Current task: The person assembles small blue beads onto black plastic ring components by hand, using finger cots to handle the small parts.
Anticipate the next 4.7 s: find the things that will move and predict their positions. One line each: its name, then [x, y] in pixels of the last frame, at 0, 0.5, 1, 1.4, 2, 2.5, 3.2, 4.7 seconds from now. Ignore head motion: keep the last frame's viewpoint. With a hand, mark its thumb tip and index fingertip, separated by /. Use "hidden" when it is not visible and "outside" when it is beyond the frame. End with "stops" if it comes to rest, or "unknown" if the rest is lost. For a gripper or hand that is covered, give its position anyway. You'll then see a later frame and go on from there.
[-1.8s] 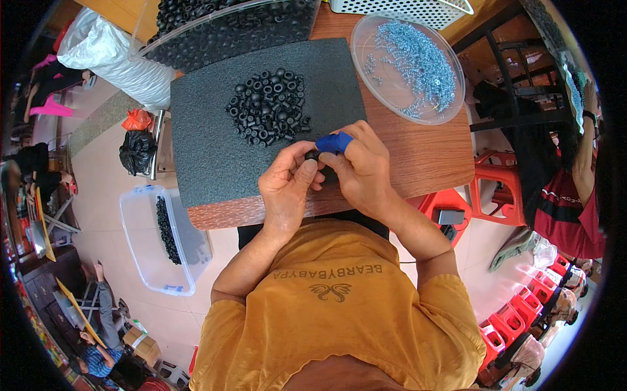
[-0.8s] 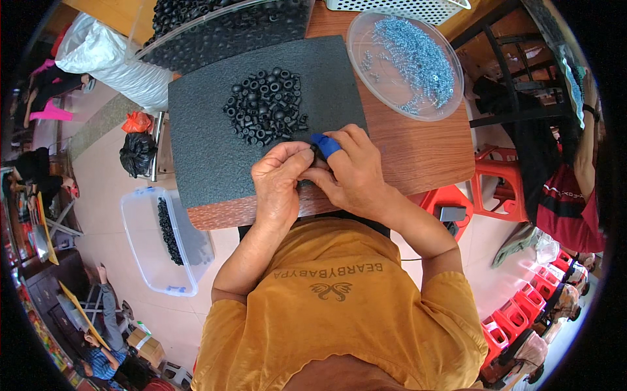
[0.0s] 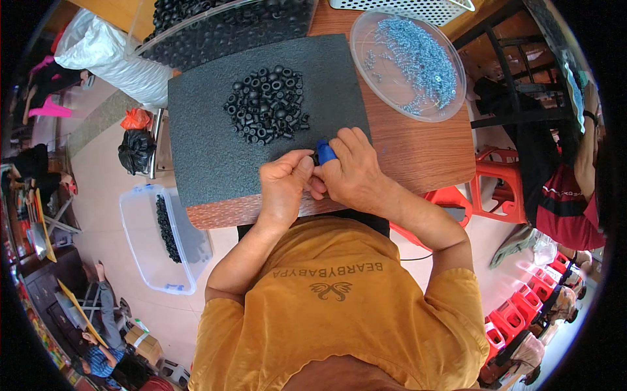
black plastic ring piece: [315, 158] [318, 161] [319, 161] [320, 163] [320, 165] [322, 161] [341, 124] hidden
left hand: [310, 157]/[319, 155] [316, 161]/[323, 156] [314, 162]/[321, 155] [318, 167]/[321, 162] [318, 165]/[319, 158] [316, 160]/[323, 168] [282, 154]/[282, 145] [289, 109]/[280, 103]
right hand: [322, 171]/[333, 166] [334, 184]/[340, 175] [328, 178]/[340, 173] [335, 181]/[344, 176] [336, 183]/[344, 180] [325, 172]/[343, 170] [336, 133]/[364, 134] [396, 78]/[410, 78]

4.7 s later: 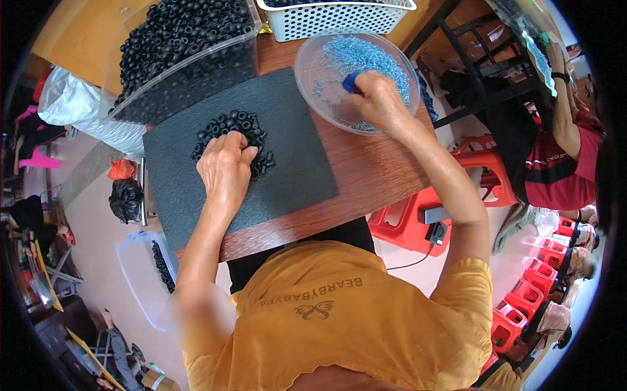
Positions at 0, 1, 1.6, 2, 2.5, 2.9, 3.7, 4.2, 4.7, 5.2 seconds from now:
black plastic ring piece: hidden [238, 169] [266, 189] [267, 193] [266, 191] [275, 173] [275, 175] [272, 177] [270, 179] [268, 181]
small bluish metal spring: hidden hidden [285, 143] [288, 149] [286, 150] [281, 166] [280, 167] [278, 170] [285, 165] hidden
left hand: [251, 149]/[241, 146] [233, 164]/[233, 155] [258, 186]/[261, 178] [260, 189]/[264, 183] [256, 185]/[262, 180] [278, 179]/[274, 166] [277, 178]/[274, 170] [281, 179]/[280, 180] [269, 174]/[267, 172] [258, 176]/[265, 171]
right hand: [348, 98]/[362, 95] [333, 95]/[342, 88] [291, 141]/[297, 130] [303, 140]/[308, 133] [296, 151]/[293, 142] [285, 167]/[283, 158] [287, 169]/[290, 157] [289, 172]/[284, 166] [294, 164]/[293, 157] [282, 182]/[280, 173]

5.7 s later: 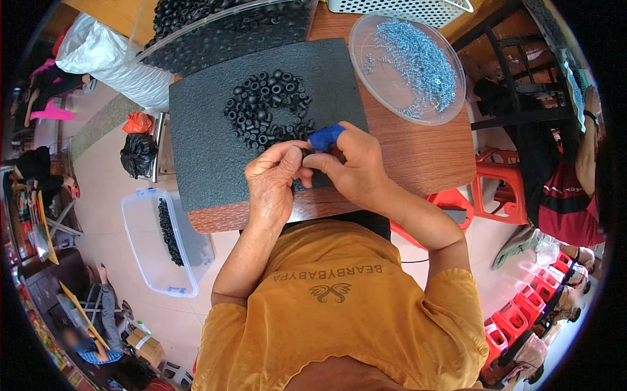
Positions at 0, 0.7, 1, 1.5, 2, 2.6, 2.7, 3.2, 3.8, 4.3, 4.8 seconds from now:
black plastic ring piece: [305, 154] [302, 154] [301, 155] [298, 155] [298, 153] [294, 163] [294, 162] [296, 159] [295, 155] [302, 149] [299, 151]
left hand: [294, 149]/[304, 145] [291, 148]/[301, 143] [291, 152]/[301, 144] [290, 152]/[300, 143] [287, 151]/[293, 140] [291, 163]/[295, 155] [291, 162]/[295, 155] [291, 158]/[295, 152] [292, 154]/[297, 149] [295, 146]/[297, 137] [292, 150]/[298, 138]
right hand: [311, 161]/[321, 152] [310, 150]/[316, 145] [310, 150]/[316, 145] [309, 150]/[316, 149] [310, 153]/[315, 153] [328, 132]/[338, 128] [325, 127]/[332, 125] [319, 123]/[317, 118] [322, 132]/[323, 121] [311, 159]/[308, 141] [320, 157]/[321, 141]

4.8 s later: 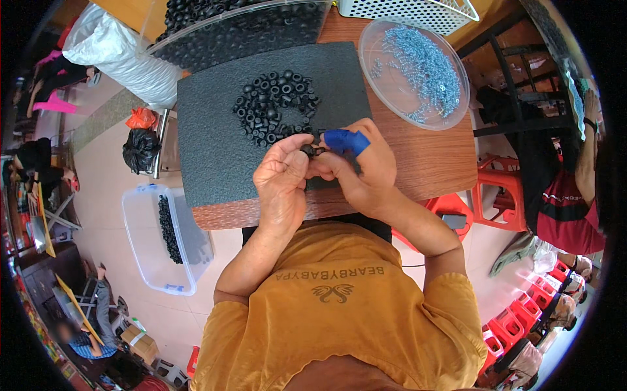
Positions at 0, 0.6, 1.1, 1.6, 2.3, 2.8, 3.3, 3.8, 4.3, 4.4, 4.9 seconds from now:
black plastic ring piece: [308, 151] [311, 152] [313, 156] [314, 158] [321, 158] [320, 156] [319, 158] [316, 160] [318, 160] [325, 160] hidden
left hand: [301, 149]/[307, 137] [303, 151]/[313, 142] [309, 156]/[316, 146] [316, 161]/[318, 147] [315, 159]/[317, 152] [311, 153]/[315, 149] [305, 152]/[318, 152] [308, 158]/[322, 156] [313, 161]/[323, 159] [317, 162]/[327, 161] [252, 130]/[245, 122]
right hand: [328, 157]/[331, 142] [331, 154]/[332, 138] [333, 154]/[331, 137] [334, 156]/[331, 138] [331, 161]/[326, 145] [319, 171]/[330, 153] [322, 165]/[340, 164] [321, 170]/[335, 171] [332, 181]/[337, 175] [331, 174]/[344, 169] outside

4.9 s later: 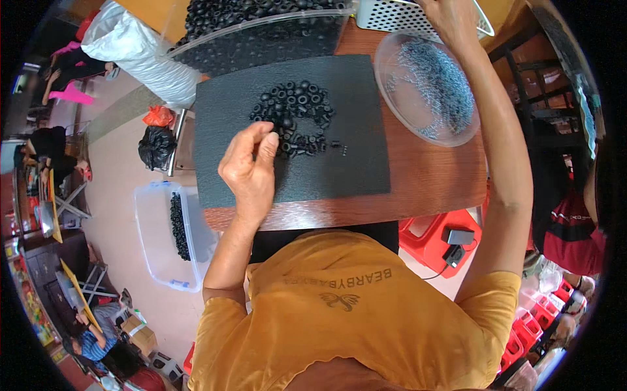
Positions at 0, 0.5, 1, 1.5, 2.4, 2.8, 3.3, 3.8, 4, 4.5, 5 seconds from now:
black plastic ring piece: hidden hidden hidden [320, 178] [323, 171] [325, 168] [331, 169] [329, 167] [330, 166] [333, 170] [334, 175]
small bluish metal spring: [345, 151] [345, 151] [353, 152] hidden hidden [335, 169] [335, 168] [335, 168] [336, 168] hidden hidden
left hand: [273, 134]/[267, 126] [302, 123]/[299, 114] [302, 131]/[295, 121] [317, 175]/[315, 166] [326, 171]/[332, 161] [317, 163]/[331, 157] [327, 168]/[337, 164] [319, 164]/[331, 155] [322, 163]/[334, 158] [326, 166]/[333, 164] [329, 171]/[336, 168]
right hand: outside [404, 59]/[420, 64] [362, 158]/[365, 152] [359, 150]/[365, 153] [336, 173]/[347, 175] [342, 176]/[345, 172] [343, 175]/[347, 167] [342, 175]/[344, 163] [343, 174]/[345, 163] [344, 178]/[347, 172] [343, 182]/[352, 177]

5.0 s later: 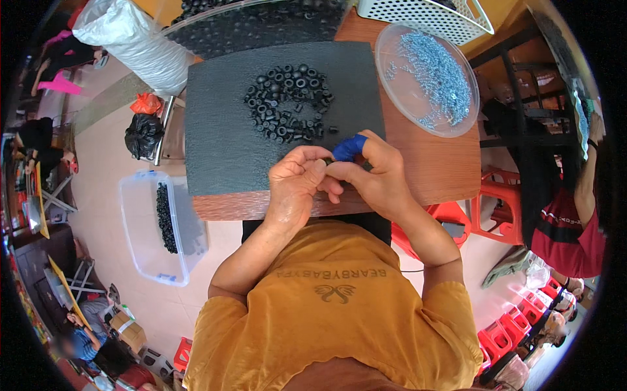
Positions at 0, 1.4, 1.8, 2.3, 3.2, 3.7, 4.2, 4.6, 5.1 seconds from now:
black plastic ring piece: [326, 162] [319, 173] [319, 162] [323, 152] [331, 161] stops
small black plastic plug: [333, 129] [334, 131] hidden hidden [345, 160] [341, 161] stops
left hand: [321, 158]/[329, 155] [310, 167]/[323, 165] [309, 157]/[322, 155] [318, 151]/[324, 146] [324, 159]/[334, 152] stops
right hand: [337, 169]/[345, 164] [343, 139]/[347, 136] [343, 150]/[346, 143] [331, 170]/[336, 161] [350, 166]/[353, 152] stops

